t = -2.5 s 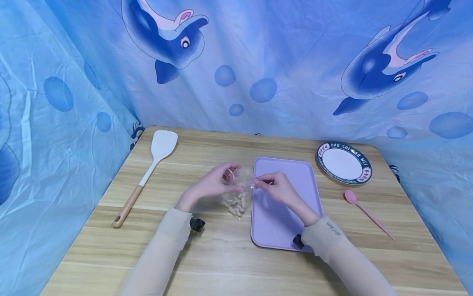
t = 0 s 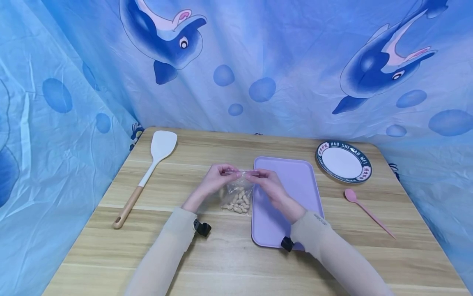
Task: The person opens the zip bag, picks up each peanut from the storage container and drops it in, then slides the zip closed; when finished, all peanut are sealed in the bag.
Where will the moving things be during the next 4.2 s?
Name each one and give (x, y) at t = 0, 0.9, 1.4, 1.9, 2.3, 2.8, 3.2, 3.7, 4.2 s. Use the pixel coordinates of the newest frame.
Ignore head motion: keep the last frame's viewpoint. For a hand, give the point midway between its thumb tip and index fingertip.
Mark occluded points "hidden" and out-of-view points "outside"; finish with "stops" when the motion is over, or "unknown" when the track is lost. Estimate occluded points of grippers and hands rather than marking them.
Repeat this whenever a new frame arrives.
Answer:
left hand: (236, 175) (237, 177) (238, 178) (237, 178) (232, 177) (226, 174) (224, 174) (221, 171) (220, 168)

